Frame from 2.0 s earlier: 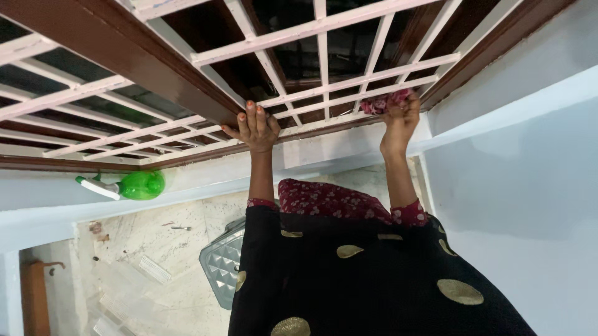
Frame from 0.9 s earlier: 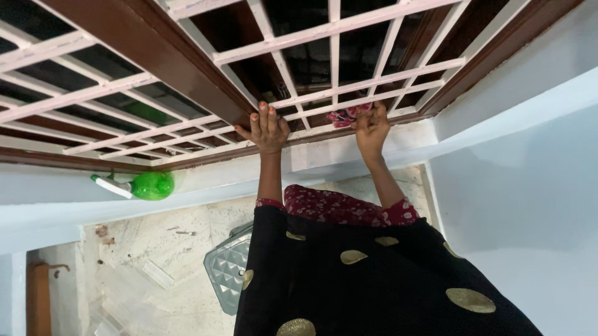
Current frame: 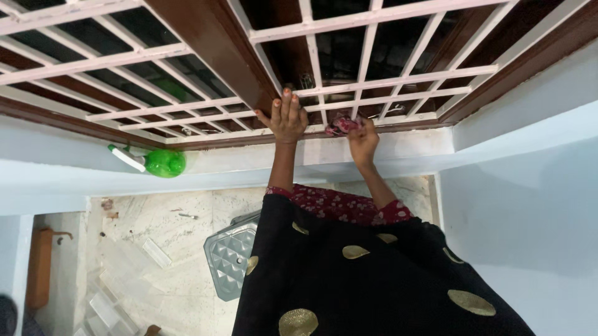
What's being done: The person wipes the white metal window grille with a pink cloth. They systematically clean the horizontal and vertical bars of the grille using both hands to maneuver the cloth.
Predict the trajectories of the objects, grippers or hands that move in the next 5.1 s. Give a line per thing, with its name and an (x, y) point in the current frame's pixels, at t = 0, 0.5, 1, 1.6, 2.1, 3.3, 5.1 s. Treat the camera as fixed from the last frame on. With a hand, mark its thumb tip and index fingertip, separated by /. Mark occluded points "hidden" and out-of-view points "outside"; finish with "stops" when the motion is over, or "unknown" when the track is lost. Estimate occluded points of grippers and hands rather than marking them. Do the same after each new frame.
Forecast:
pink patterned cloth: (344, 125) (317, 121) (305, 134) (437, 119) (435, 69) (498, 62) outside
left hand: (296, 105)/(295, 95) (298, 107)/(296, 98) (296, 106)/(294, 97) (298, 100)/(295, 88) (297, 96)/(294, 86) (313, 102)/(309, 92) (329, 97)/(326, 89)
right hand: (353, 124)/(359, 114) (320, 119)/(324, 109) (306, 144)/(303, 136) (448, 120)/(451, 120) (422, 85)/(414, 80) (496, 87)/(487, 79) outside

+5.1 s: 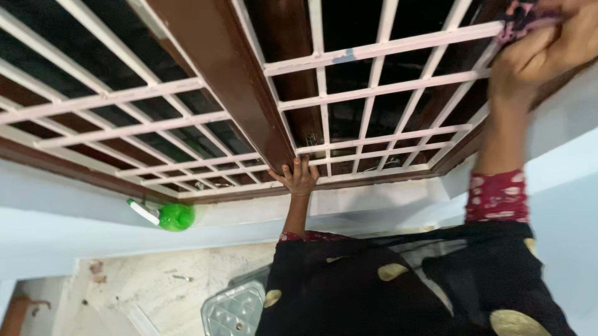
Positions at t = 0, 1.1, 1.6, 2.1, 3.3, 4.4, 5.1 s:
pink patterned cloth: (525, 19) (413, 79) (362, 78) (299, 78) (381, 137) (389, 170) (492, 94)
left hand: (310, 153)/(306, 146) (309, 151)/(302, 139) (311, 153)/(303, 140) (314, 152)/(304, 141) (307, 153)/(300, 145) (303, 154)/(294, 145) (303, 152)/(292, 142)
right hand: (547, 21)/(534, 11) (413, 99)/(402, 92) unknown

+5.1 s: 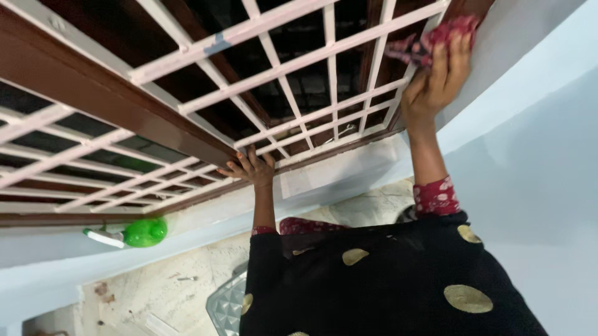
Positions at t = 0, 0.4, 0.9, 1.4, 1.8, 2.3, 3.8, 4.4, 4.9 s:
pink patterned cloth: (437, 41) (399, 120) (350, 144) (286, 157) (260, 146) (367, 105) (395, 89) outside (412, 86)
left hand: (262, 142)/(248, 134) (261, 144)/(253, 139) (264, 149)/(256, 142) (263, 151)/(255, 139) (265, 150)/(256, 142) (264, 152)/(253, 140) (251, 129)/(246, 122) (250, 124)/(243, 118) (244, 127)/(243, 122)
right hand: (434, 64)/(441, 40) (382, 130)/(393, 118) (346, 145)/(353, 138) (284, 166)/(285, 156) (274, 152)/(264, 144) (389, 106)/(378, 99) (409, 94)/(401, 86) (445, 1)/outside (416, 89)/(422, 77)

